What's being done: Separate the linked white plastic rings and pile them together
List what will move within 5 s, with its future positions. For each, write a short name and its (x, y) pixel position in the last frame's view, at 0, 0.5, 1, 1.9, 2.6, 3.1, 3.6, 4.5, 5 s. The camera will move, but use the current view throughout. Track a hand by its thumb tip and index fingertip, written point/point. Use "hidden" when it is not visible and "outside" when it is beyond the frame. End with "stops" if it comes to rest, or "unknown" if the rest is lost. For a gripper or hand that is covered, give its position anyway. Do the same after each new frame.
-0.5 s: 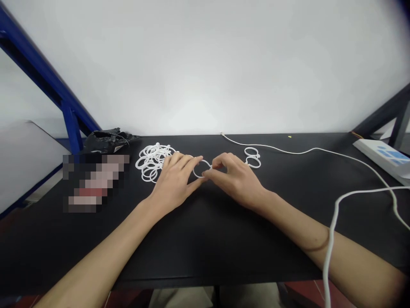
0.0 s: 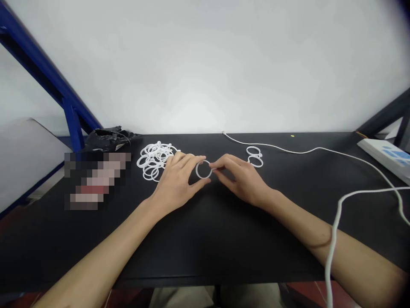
white plastic ring: (204, 169) (192, 165) (188, 159) hidden hidden hidden hidden hidden hidden
white plastic ring: (255, 161) (241, 160) (229, 159) (201, 168) (201, 171) (189, 163) hidden hidden hidden
white plastic ring: (253, 151) (253, 151) (253, 151) (253, 151) (253, 151) (254, 150) (227, 153) (215, 168) (212, 165)
left hand: (206, 177)/(206, 159) (198, 171)/(195, 158) (189, 164)/(186, 151) (206, 176)/(198, 163) (209, 179)/(200, 164) (190, 156)/(182, 152) (216, 166)/(215, 147) (221, 175)/(218, 157) (215, 158)/(216, 173)
right hand: (216, 172)/(211, 170) (225, 163)/(226, 155) (233, 165)/(225, 162) (217, 174)/(211, 164) (215, 173)/(209, 164) (247, 154)/(251, 150) (235, 160)/(229, 160) (225, 167)/(222, 163) (221, 173)/(218, 164)

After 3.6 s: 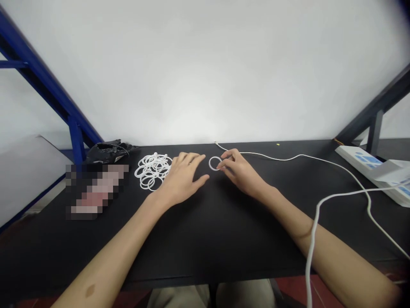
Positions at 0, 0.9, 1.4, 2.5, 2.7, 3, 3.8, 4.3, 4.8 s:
white plastic ring: (215, 163) (204, 176) (200, 174) (202, 177) (201, 177) (178, 166) hidden hidden hidden
left hand: (206, 174)/(206, 157) (211, 182)/(209, 166) (203, 167)/(207, 181) (212, 183)/(208, 171) (212, 182)/(207, 171) (190, 168)/(185, 159) (198, 176)/(200, 169) (216, 200)/(218, 191) (198, 180)/(192, 176)
right hand: (224, 168)/(218, 169) (214, 175)/(212, 172) (210, 180)/(207, 172) (213, 176)/(209, 175) (212, 177)/(211, 177) (212, 175)/(210, 160) (220, 173)/(222, 167) stops

